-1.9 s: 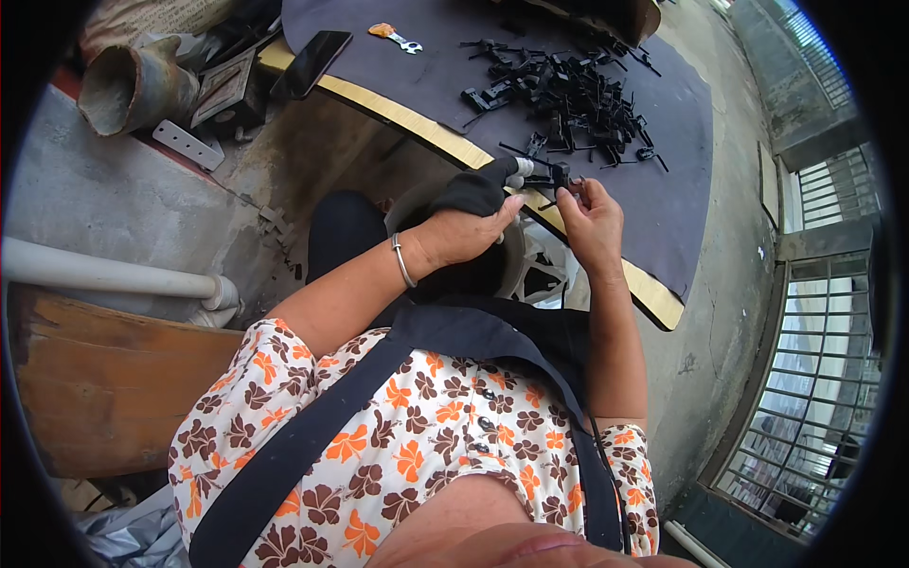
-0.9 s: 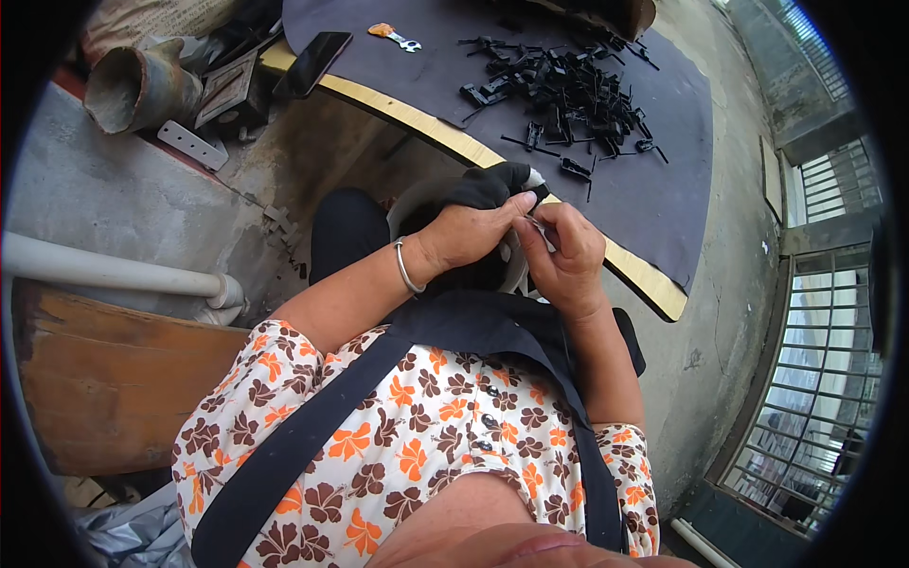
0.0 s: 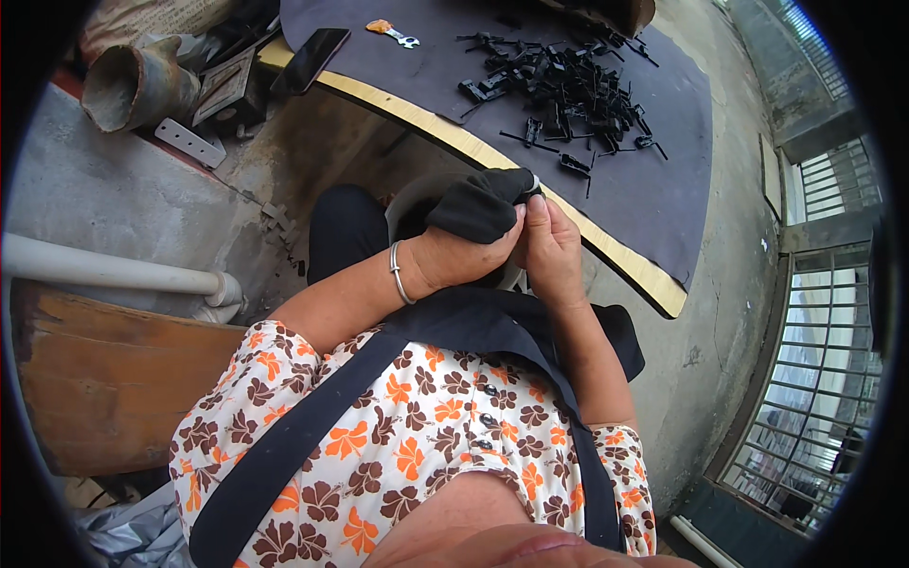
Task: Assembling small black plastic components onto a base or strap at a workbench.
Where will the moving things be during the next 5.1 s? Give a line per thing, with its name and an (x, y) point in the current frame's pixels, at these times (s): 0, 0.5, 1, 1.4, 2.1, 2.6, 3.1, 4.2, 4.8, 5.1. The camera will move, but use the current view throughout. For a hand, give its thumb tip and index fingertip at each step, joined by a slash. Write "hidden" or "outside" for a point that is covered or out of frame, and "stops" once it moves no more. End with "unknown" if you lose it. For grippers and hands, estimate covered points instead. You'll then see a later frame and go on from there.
small metal trimming blade: (549, 206) (549, 217) hidden hidden (559, 226) (515, 258) (555, 202) (538, 210) (528, 185) (523, 174)
black plastic part: (533, 196) (514, 189) (526, 204) (516, 200) hidden hidden hidden hidden hidden hidden
black plastic part: (574, 165) (574, 165) (574, 165) (574, 165) (539, 214) (536, 182) (526, 206) (516, 199) hidden hidden
left hand: (526, 206)/(530, 188) (516, 194)/(525, 184) (522, 216)/(533, 194) (513, 216)/(516, 200) (534, 212)/(534, 199) (537, 199)/(524, 198) (523, 218)/(529, 205) (516, 213)/(526, 195) (499, 199)/(497, 174) (512, 178)/(511, 156)
right hand: (530, 200)/(517, 221) (541, 219)/(542, 207) (529, 212)/(525, 233) (525, 200)/(524, 215) (575, 198)/(562, 198) (503, 245)/(504, 233) (538, 203)/(545, 205) (530, 214)/(531, 220) (558, 156)/(567, 152) (541, 183)/(537, 173)

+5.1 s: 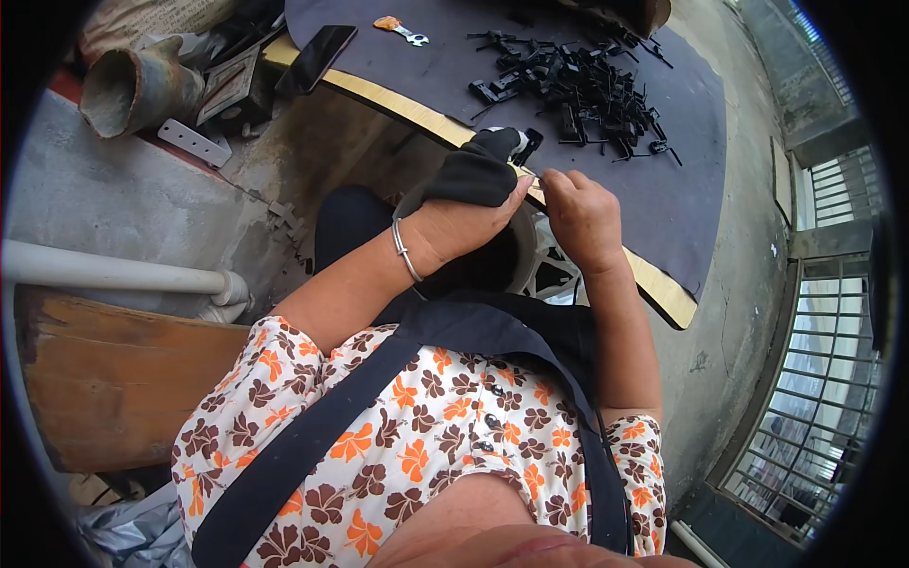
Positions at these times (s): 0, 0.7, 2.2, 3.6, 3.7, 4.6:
small metal trimming blade: (534, 177) (553, 193) hidden (562, 181) (549, 195) hidden
black plastic part: (527, 145) (540, 195) hidden hidden hidden hidden
black plastic part: (571, 128) (571, 128) (571, 128) (550, 135) (536, 142) (543, 191)
left hand: (523, 182)/(522, 160) (538, 207)/(538, 194) (508, 216)/(512, 197) (527, 169)/(534, 140) (527, 170)/(534, 142) (537, 208)/(540, 184)
right hand: (552, 188)/(548, 177) (543, 202)/(542, 221) (552, 180)/(559, 194) (569, 179)/(569, 173) (563, 188)/(561, 179) (547, 203)/(548, 218)

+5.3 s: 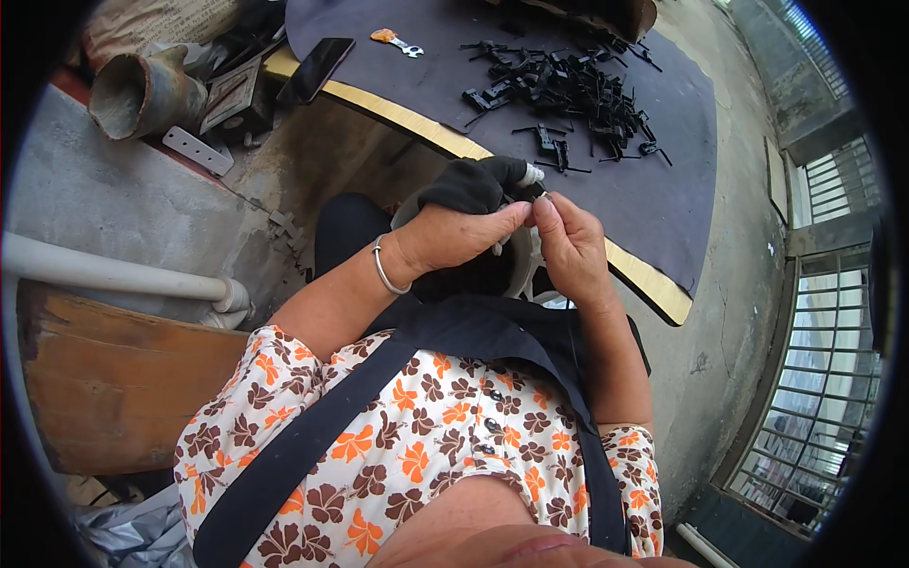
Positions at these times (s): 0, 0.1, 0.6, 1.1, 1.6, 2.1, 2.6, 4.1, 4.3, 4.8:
small metal trimming blade: (547, 196) (545, 200) (534, 218) (543, 208) hidden hidden hidden (527, 212) (547, 207) (544, 209)
black plastic part: (533, 190) (530, 191) (516, 179) (521, 198) (511, 207) (513, 206) hidden hidden hidden hidden
black plastic part: (561, 152) (561, 152) (561, 152) (561, 152) (561, 152) (561, 152) (567, 158) (509, 170) (521, 195) (522, 199)
left hand: (526, 215)/(528, 192) (522, 211)/(526, 191) (523, 198)/(523, 175) (520, 213)/(530, 195) (513, 224)/(516, 221) (515, 226)/(521, 212) (512, 198)/(514, 177) (513, 186)/(519, 175) (515, 199)/(529, 184) (524, 219)/(539, 205)
right hand: (538, 198)/(526, 218) (536, 195)/(525, 217) (530, 213)/(523, 212) (533, 211)/(533, 220) (514, 211)/(505, 233) (513, 212)/(515, 240) (583, 188)/(588, 180) (535, 219)/(532, 215) (539, 209)/(542, 205) (532, 211)/(539, 219)

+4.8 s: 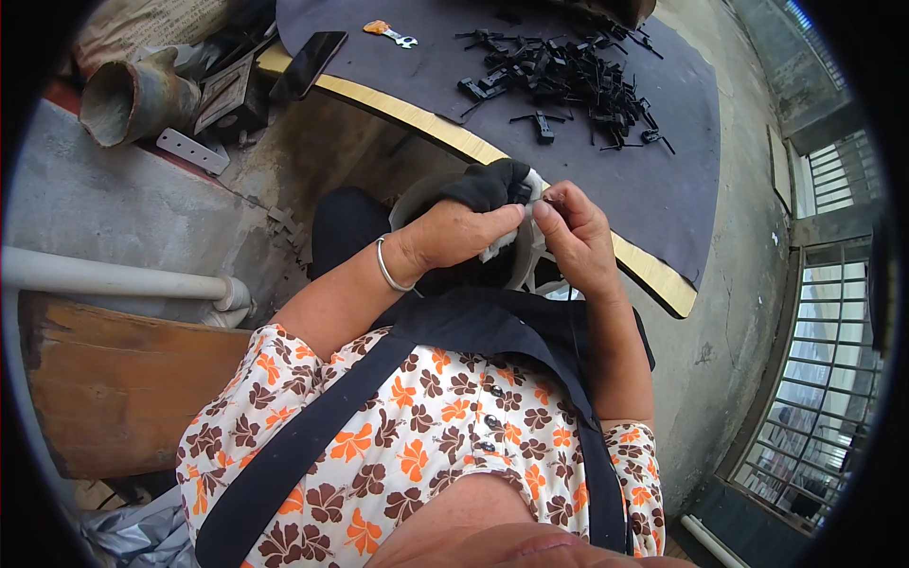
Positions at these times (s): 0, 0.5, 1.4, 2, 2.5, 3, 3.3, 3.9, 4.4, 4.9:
black plastic part: (543, 126) (543, 126) (544, 124) (525, 187) (528, 188) (525, 187) (515, 188) (519, 193) (498, 190) hidden
left hand: (524, 210)/(539, 196) (501, 204)/(518, 187) (490, 196)/(494, 173) (499, 161)/(527, 180) (525, 202)/(530, 194) (515, 206)/(518, 196) (512, 205)/(511, 194) (515, 204)/(527, 183) (499, 214)/(505, 200) (468, 181)/(469, 163)
right hand: (532, 202)/(539, 210) (529, 187)/(534, 209) (540, 144)/(559, 147) (553, 205)/(536, 172) (531, 187)/(546, 195) (524, 192)/(514, 213) (523, 196)/(506, 211) (528, 205)/(534, 204) (502, 195)/(504, 218) (485, 104)/(505, 103)

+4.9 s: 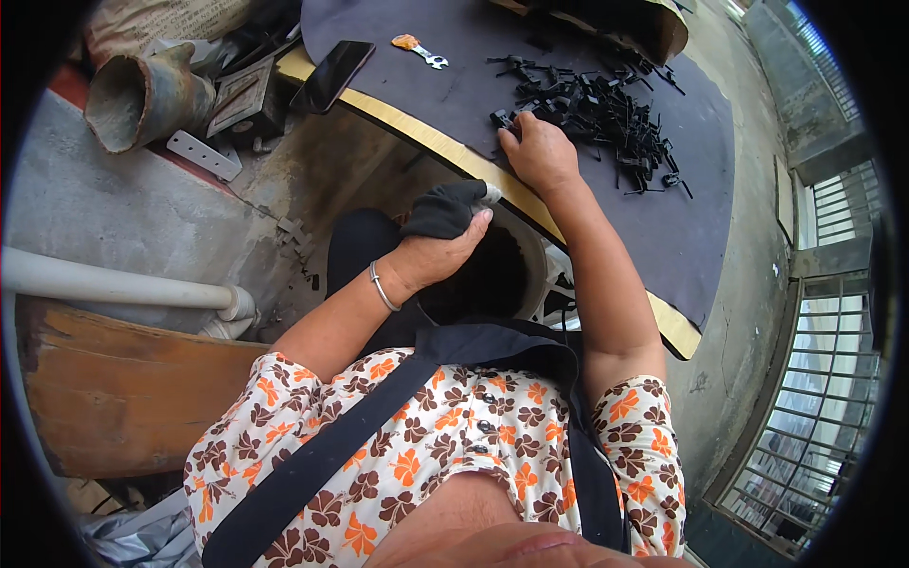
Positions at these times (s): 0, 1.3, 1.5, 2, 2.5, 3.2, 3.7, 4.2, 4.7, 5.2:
small metal trimming blade: hidden hidden hidden (567, 226) hidden hidden hidden (573, 250) (569, 243) (554, 257)
black plastic part: (506, 122) (545, 224) (543, 223) (546, 233) (542, 228) hidden hidden hidden hidden hidden
black plastic part: hidden hidden hidden hidden hidden (582, 202) (589, 219) (548, 240) stops
left hand: (488, 215)/(490, 196) (533, 234)/(538, 223) (539, 230)/(537, 220) (539, 241)/(547, 220) (530, 248)/(536, 235) (517, 242)/(520, 228) (529, 229)/(531, 220) (541, 218)/(555, 232) (547, 258)/(551, 248) (546, 268)/(547, 251)
right hand: (508, 135)/(526, 133) (539, 222)/(532, 243) (547, 225)/(539, 241) (550, 236)/(553, 233) (542, 229)/(543, 248) (599, 183)/(604, 183) (587, 228)/(598, 213) (567, 253)/(566, 230) (557, 242)/(559, 259) (549, 253)/(540, 270)

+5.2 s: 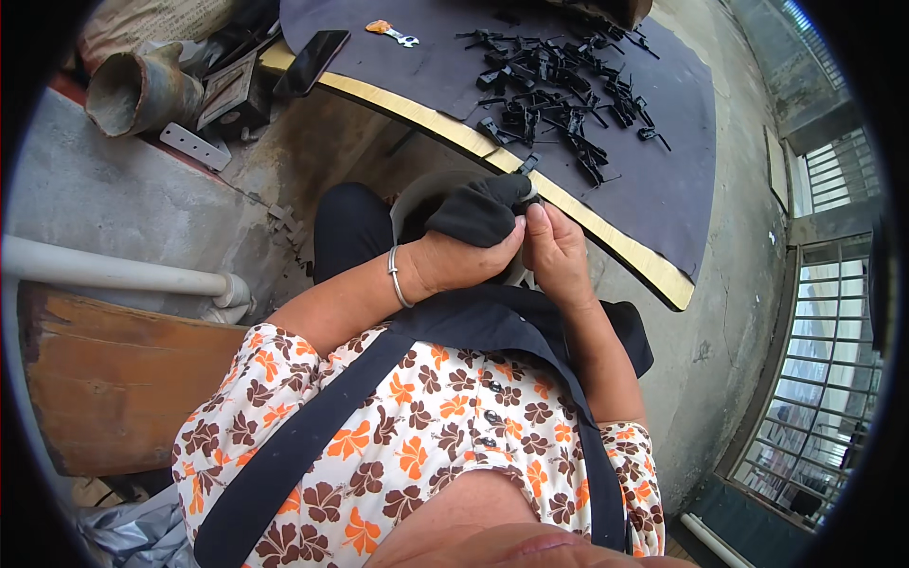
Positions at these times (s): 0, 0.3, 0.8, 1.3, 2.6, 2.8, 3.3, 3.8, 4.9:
small metal trimming blade: (535, 214) (527, 223) (534, 211) hidden (577, 216) (562, 216) (539, 199) hidden (531, 230)
black plastic part: (528, 203) (511, 183) (517, 204) (508, 207) hidden hidden hidden hidden hidden
black plastic part: (528, 165) (528, 165) (528, 165) (528, 165) (523, 194) (519, 194) (522, 193) (520, 195) (499, 196)
left hand: (525, 219)/(524, 203) (515, 199)/(519, 190) (514, 220)/(525, 205) (508, 233)/(505, 228) (508, 202)/(522, 185) (508, 190)/(525, 186) (512, 203)/(518, 186) (519, 213)/(527, 188) (502, 210)/(517, 189)
right hand: (529, 208)/(522, 227) (530, 232)/(528, 221) (530, 215)/(536, 229) (506, 214)/(499, 232) (559, 209)/(546, 207) (546, 209)/(532, 211) (519, 203)/(530, 207) (529, 203)/(529, 217) (521, 238)/(520, 225)

